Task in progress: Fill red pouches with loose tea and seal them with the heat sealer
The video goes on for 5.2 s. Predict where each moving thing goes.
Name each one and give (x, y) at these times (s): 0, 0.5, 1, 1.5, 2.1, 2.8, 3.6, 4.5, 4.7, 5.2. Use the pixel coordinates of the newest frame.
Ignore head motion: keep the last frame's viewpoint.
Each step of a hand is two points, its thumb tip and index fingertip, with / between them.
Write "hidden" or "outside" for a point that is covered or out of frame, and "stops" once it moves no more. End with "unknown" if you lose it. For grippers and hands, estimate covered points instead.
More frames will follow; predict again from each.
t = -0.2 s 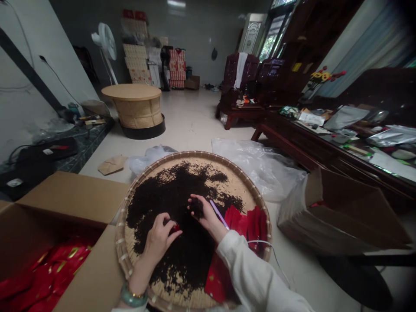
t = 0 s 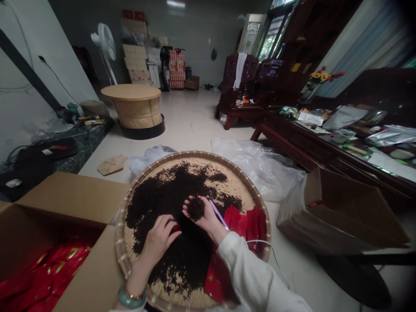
red tea pouch with gold label: (175, 229) (188, 224) (190, 226) (189, 227) (187, 222) hidden hidden (189, 234) (187, 231) (192, 232)
handful of dark loose tea: (196, 208) (199, 202) (194, 206) (188, 213) hidden hidden hidden hidden hidden hidden
left hand: (178, 229)/(177, 227) (184, 220)/(190, 219) (185, 223)/(188, 223) (186, 225)/(190, 226) (188, 228)/(192, 230) (185, 233)/(186, 235) (184, 239)/(182, 241) (194, 238)/(193, 238) (191, 232)/(193, 223) (195, 231)/(190, 213)
right hand: (197, 196)/(191, 198) (201, 189)/(196, 191) (197, 192)/(191, 197) (195, 214)/(185, 205) (191, 218)/(184, 220) (188, 240)/(190, 233) (195, 236)/(196, 239) (191, 239)/(195, 232) (192, 234)/(193, 225) (199, 226)/(203, 230)

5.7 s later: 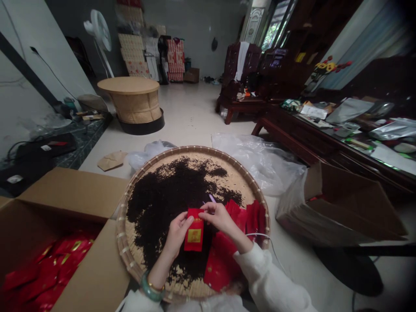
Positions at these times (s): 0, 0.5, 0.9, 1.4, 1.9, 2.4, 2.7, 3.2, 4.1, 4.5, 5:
red tea pouch with gold label: (194, 231) (194, 236) (193, 233) (192, 232) (195, 239) stops
purple handheld heat sealer: (213, 200) (213, 200) (212, 206) (216, 200) (201, 219) (202, 215) (202, 215) (199, 217) (198, 217) (201, 215) (201, 214)
left hand: (195, 217)/(196, 215) (200, 223)/(198, 219) (198, 222)/(197, 221) (197, 222)/(196, 220) (203, 228)/(201, 222) (199, 224)/(202, 223) (196, 220)/(201, 225) (197, 221)/(199, 220) (196, 217)/(198, 217) (203, 226)/(201, 223) (204, 227)/(201, 223)
right hand: (196, 214)/(198, 214) (194, 218)/(196, 220) (212, 212)/(213, 198) (217, 208)/(217, 193) (199, 228)/(198, 216) (200, 221)/(198, 218) (200, 220)/(198, 217) (198, 223)/(195, 220) (196, 222)/(193, 218) (199, 222)/(197, 215) (199, 220)/(198, 218)

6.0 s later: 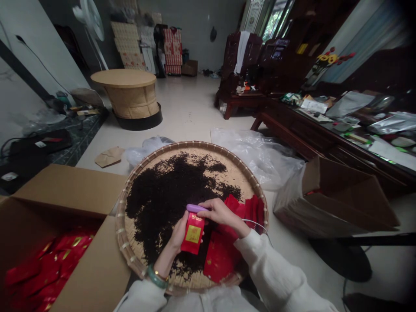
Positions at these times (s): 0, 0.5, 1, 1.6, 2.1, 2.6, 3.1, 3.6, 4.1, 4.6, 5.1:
purple handheld heat sealer: (198, 209) (202, 202) (206, 201) (210, 211) stops
red tea pouch with gold label: hidden hidden hidden hidden hidden hidden (251, 204) (256, 190) (202, 218) (200, 226) (201, 229)
left hand: (189, 209)/(200, 219) (190, 211)/(199, 217) (197, 215)/(201, 223) (72, 237)/(116, 192) (176, 212)/(184, 201) (180, 212)/(185, 203) (189, 214)/(192, 207) (192, 217)/(194, 209) (196, 215)/(204, 214) (195, 219)/(199, 226) (197, 224)/(203, 229)
right hand: (196, 214)/(196, 215) (197, 204)/(197, 201) (190, 211)/(197, 218) (237, 215)/(234, 213) (238, 209)/(237, 206) (241, 210)/(237, 210) (248, 203)/(250, 208) (262, 197)/(258, 193) (207, 213)/(204, 198) (205, 212)/(199, 205) (203, 211)/(205, 212)

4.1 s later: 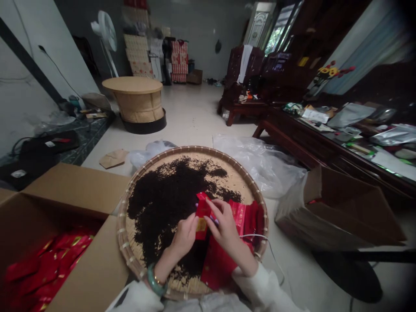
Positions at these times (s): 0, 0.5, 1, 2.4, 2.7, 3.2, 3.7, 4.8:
red tea pouch with gold label: (202, 221) (200, 228) (201, 232) (195, 249) (196, 245) (182, 238) (178, 233) hidden
red tea pouch with gold label: (202, 198) (207, 198) (207, 198) (207, 198) (207, 198) (207, 199) (229, 195) (229, 189)
left hand: (197, 217)/(204, 218) (196, 221)/(200, 229) (197, 227)/(203, 232) (202, 242)/(207, 235) (200, 237)/(205, 232) (181, 220)/(190, 230) (170, 221)/(187, 220) unknown
right hand: (208, 216)/(206, 200) (205, 214)/(200, 207) (204, 214)/(206, 215) (196, 253)/(206, 265) (194, 250)/(203, 260) (210, 206)/(208, 196) (218, 211)/(217, 196) (176, 218)/(175, 215)

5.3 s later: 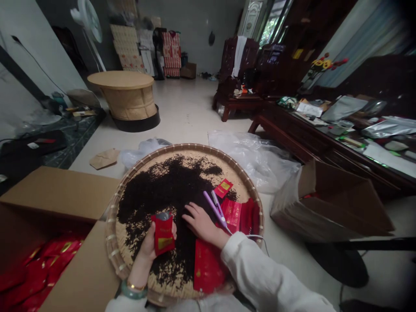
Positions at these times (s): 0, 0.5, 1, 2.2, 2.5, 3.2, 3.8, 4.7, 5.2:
red tea pouch with gold label: (163, 233) (169, 228) (172, 224) (177, 224) (175, 226) (179, 229) (183, 231) (181, 243) (184, 233)
left hand: (156, 219)/(172, 224) (167, 229)/(164, 206) (173, 232)/(170, 218) (177, 226)/(178, 215) (175, 228)/(176, 216) (184, 230)/(187, 221) (186, 243)/(187, 224) (185, 226)/(186, 227) (183, 225)/(183, 223)
right hand: (187, 227)/(183, 217) (174, 241)/(172, 213) (184, 207)/(185, 205) (200, 195)/(181, 198) (175, 230)/(174, 225) (184, 211)/(182, 209) (185, 215)/(190, 221) (187, 225)/(187, 231) (187, 223)/(188, 223)

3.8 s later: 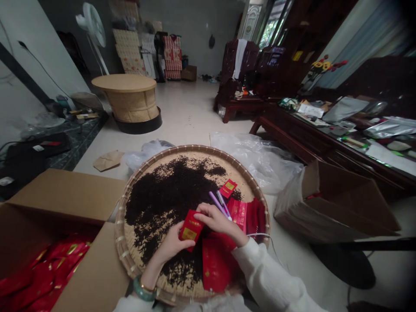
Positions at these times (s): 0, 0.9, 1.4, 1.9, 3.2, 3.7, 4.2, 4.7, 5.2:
purple handheld heat sealer: (220, 206) (220, 206) (220, 206) (220, 206) (218, 201) (216, 200) (194, 224) (194, 219) (194, 218)
red tea pouch with gold label: (191, 231) (189, 243) (192, 233) (191, 239) (190, 240) (190, 241) (192, 249) stops
left hand: (194, 243)/(194, 224) (193, 226)/(194, 227) (191, 225)/(190, 223) (189, 223)/(191, 224) (199, 231)/(196, 225) (199, 232)/(197, 228) (203, 237)/(200, 235) (187, 219)/(199, 230) (187, 219)/(198, 224)
right hand: (193, 215)/(198, 221) (195, 225)/(195, 231) (195, 223)/(196, 223) (194, 225)/(196, 223) (218, 207)/(219, 197) (213, 206)/(212, 199) (194, 229)/(194, 230) (194, 224)/(195, 226) (192, 223)/(193, 224)

